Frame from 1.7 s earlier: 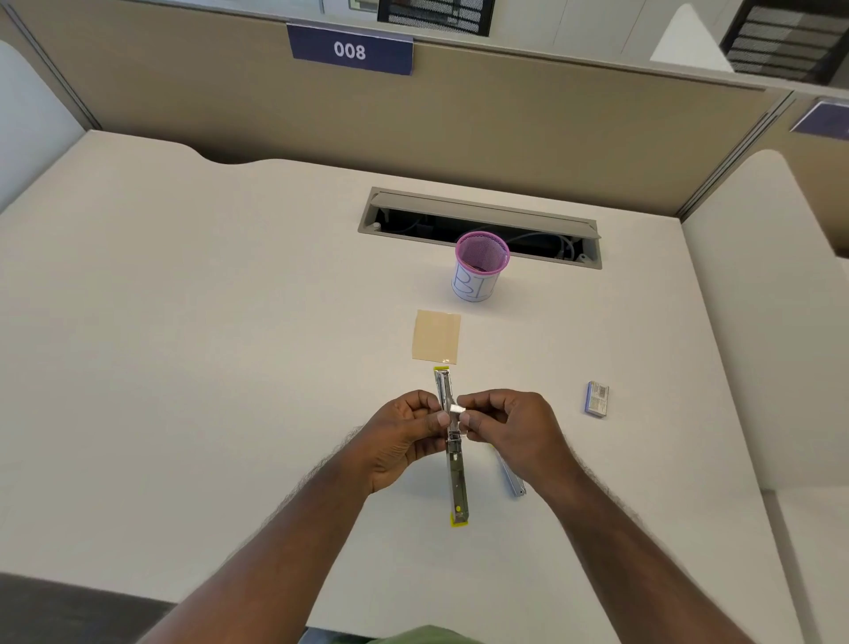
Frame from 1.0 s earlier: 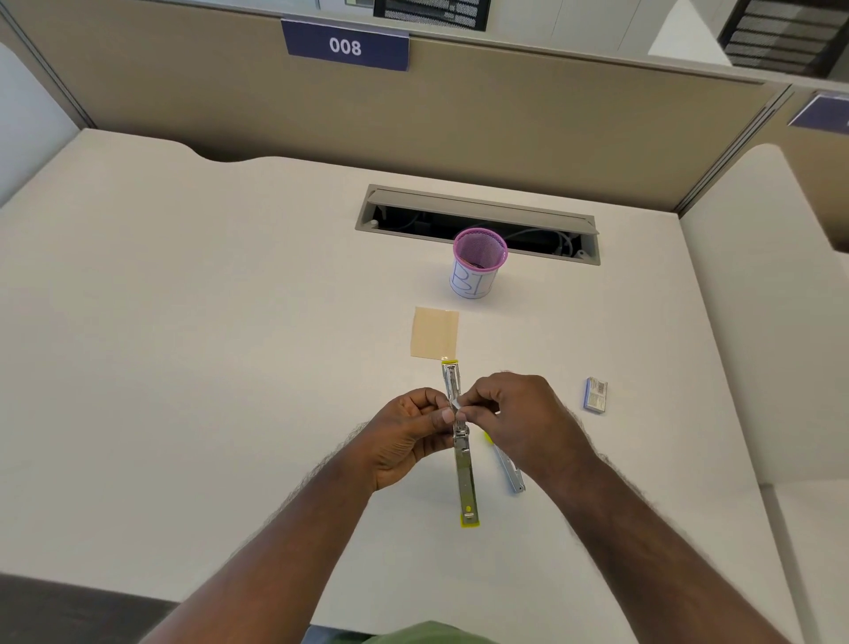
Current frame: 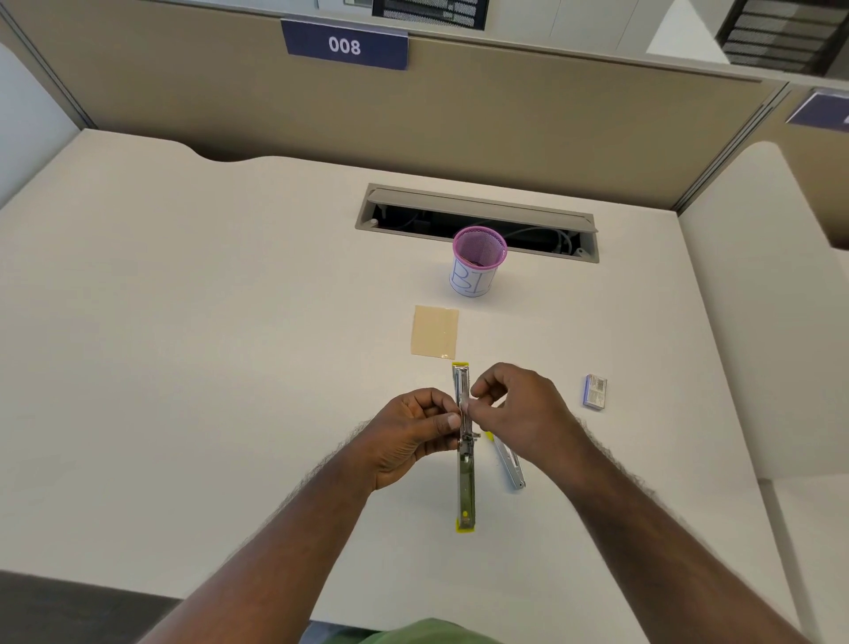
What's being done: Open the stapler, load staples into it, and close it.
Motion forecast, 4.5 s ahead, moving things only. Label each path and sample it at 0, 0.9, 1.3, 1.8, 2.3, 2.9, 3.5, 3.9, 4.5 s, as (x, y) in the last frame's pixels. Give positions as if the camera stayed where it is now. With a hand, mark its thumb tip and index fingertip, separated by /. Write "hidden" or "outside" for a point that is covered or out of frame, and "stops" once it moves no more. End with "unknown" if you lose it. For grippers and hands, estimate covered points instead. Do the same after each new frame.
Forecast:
grey metal stapler with yellow tips: (464, 446) (464, 459) (469, 465) (470, 467) (468, 441) (481, 443) (476, 430) (466, 436) (449, 428)
left hand: (462, 425)/(457, 418) (460, 430)/(455, 420) (463, 429)/(472, 409) (460, 421)/(469, 410) (448, 409)/(451, 400) (472, 449)/(457, 434) (473, 439)/(477, 411) (462, 441)/(467, 425) (448, 425)/(448, 422)
right hand: (467, 399)/(477, 399) (476, 397)/(473, 407) (480, 441)/(479, 439) (483, 427)/(482, 423) (498, 468)/(509, 442) (485, 447)/(470, 430) (467, 430)/(472, 414) (458, 445)/(460, 425) (445, 433)/(445, 420)

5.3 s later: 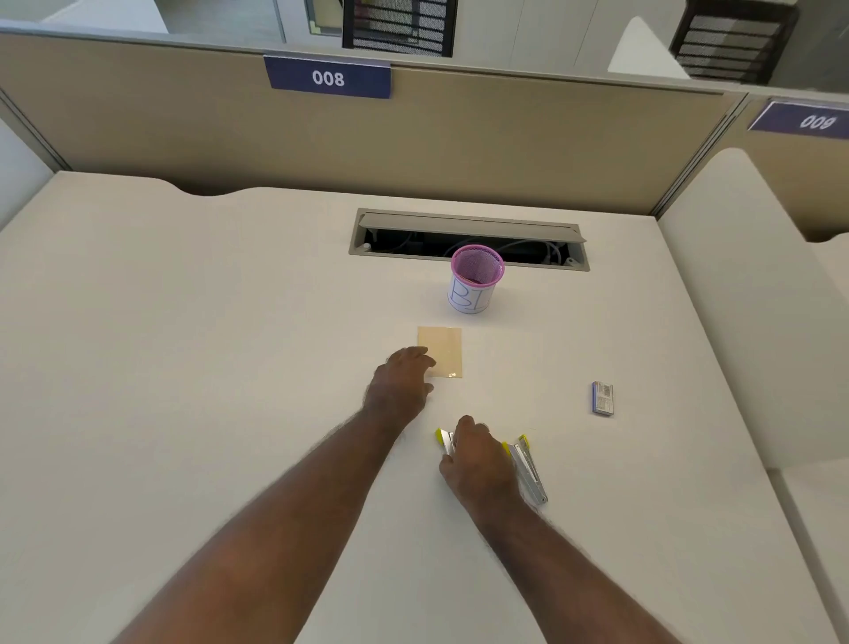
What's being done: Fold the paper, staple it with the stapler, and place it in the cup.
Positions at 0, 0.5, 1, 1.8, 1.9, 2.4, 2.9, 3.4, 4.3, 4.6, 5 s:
tan square of paper: (440, 352) (442, 355) (444, 343) (459, 402) (458, 405) (448, 394) (459, 393) (459, 399) (456, 392) (459, 398) (459, 415)
left hand: (426, 384)/(430, 358) (426, 365)/(432, 356) (421, 347)/(428, 346) (437, 405)/(437, 364) (438, 414)/(441, 377) (434, 404)/(434, 369) (438, 396)/(442, 375) (440, 384)/(447, 384) (435, 383)/(446, 370) (437, 386)/(449, 376) (452, 381)/(457, 382)
right hand: (455, 449)/(461, 435) (459, 430)/(473, 430) (476, 410)/(478, 406) (473, 392)/(490, 360) (470, 394)/(489, 362) (463, 404)/(470, 376) (473, 404)/(472, 368) (474, 392)/(466, 393) (475, 393)/(468, 392) (475, 398)/(473, 401) (473, 412)/(471, 418)

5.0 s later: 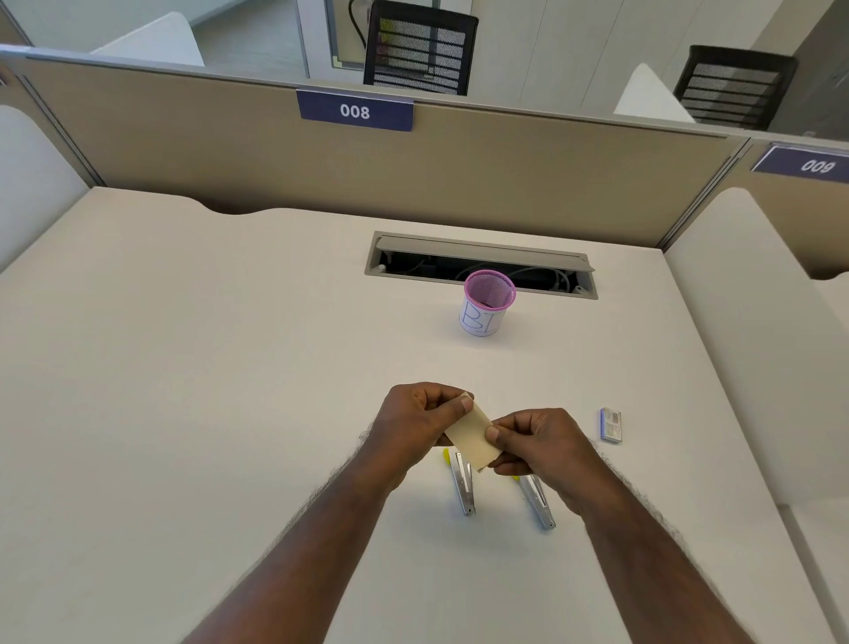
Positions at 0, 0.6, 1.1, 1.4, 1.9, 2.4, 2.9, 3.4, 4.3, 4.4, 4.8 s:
grey metal stapler with yellow tips: (462, 481) (462, 481) (460, 467) (490, 421) (503, 417) (488, 423) (485, 422) (475, 481) (485, 498) stops
tan square of paper: (474, 433) (460, 415) (436, 393) (431, 389) (458, 401) (467, 419) (454, 417) (442, 377) (618, 337) (639, 318) (586, 306)
left hand: (466, 400)/(471, 401) (452, 426)/(458, 411) (421, 397)/(429, 382) (416, 392)/(426, 372) (444, 400)/(456, 376) (450, 413)/(465, 390) (436, 418)/(444, 373) (425, 377)/(417, 373) (552, 338)/(540, 292) (608, 342)/(593, 282) (553, 308)/(569, 281)
right hand: (486, 432)/(483, 438) (479, 420)/(473, 422) (453, 471)/(470, 443) (480, 431)/(477, 409) (488, 418)/(474, 409) (473, 423)/(476, 432) (475, 421)/(471, 423) (464, 470)/(486, 465) (623, 336)/(629, 320) (631, 339)/(644, 310) (669, 344)/(687, 293)

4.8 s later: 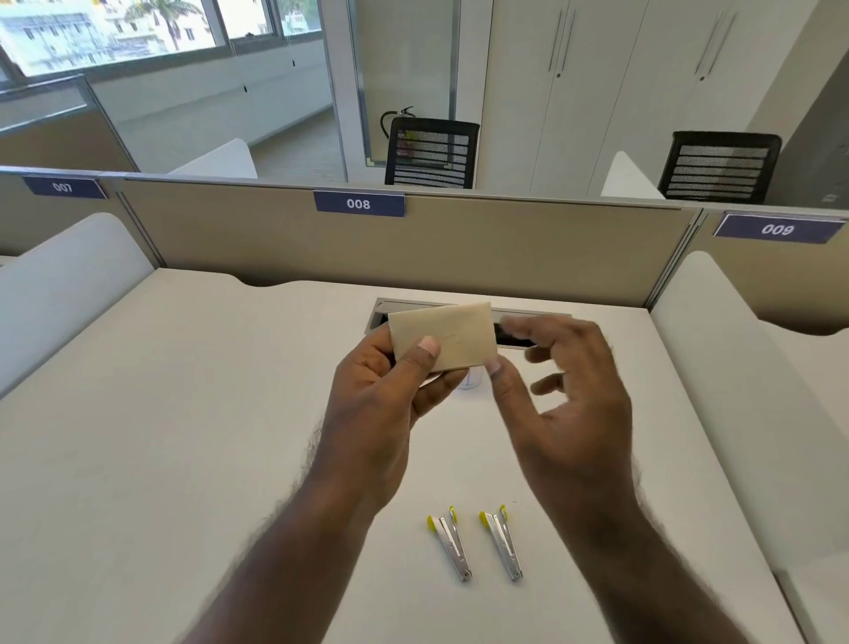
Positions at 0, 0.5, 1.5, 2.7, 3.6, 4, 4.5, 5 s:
tan square of paper: (443, 337) (459, 359) (453, 428) (464, 345) (460, 358) stops
left hand: (427, 341)/(444, 322) (450, 357)/(459, 339) (436, 420)/(453, 418) (399, 464)/(388, 441) stops
right hand: (495, 362)/(500, 324) (486, 364)/(479, 364) (475, 426)/(474, 410) (476, 332)/(476, 336) (507, 461)/(497, 455) (518, 496)/(516, 497) (522, 492)/(522, 495) (495, 379)/(498, 386)

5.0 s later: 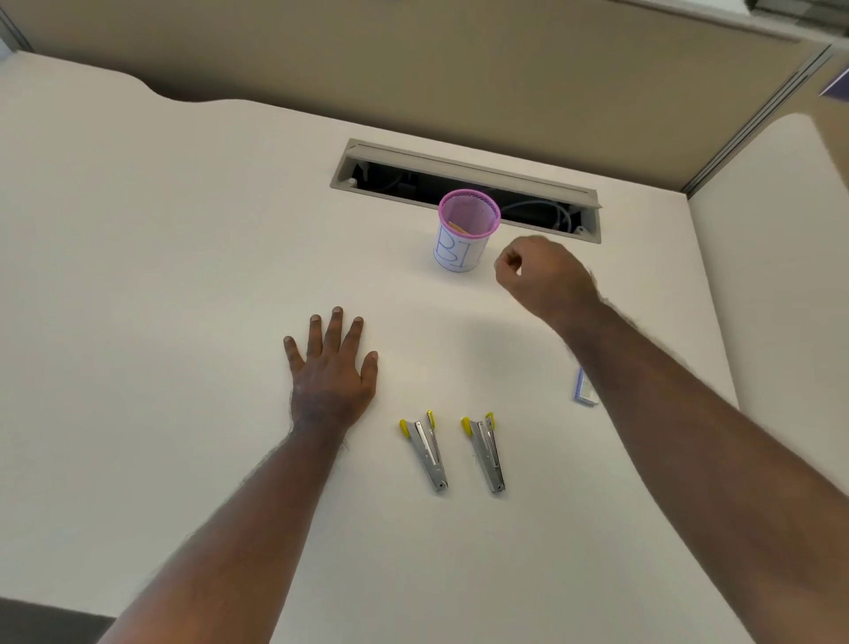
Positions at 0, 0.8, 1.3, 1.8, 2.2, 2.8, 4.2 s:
right hand: (505, 261)/(507, 270) (478, 208)/(488, 211) (467, 376)/(470, 377) (481, 463)/(480, 459) (479, 445)/(481, 446) (490, 454)/(487, 442) (483, 195)/(485, 208)

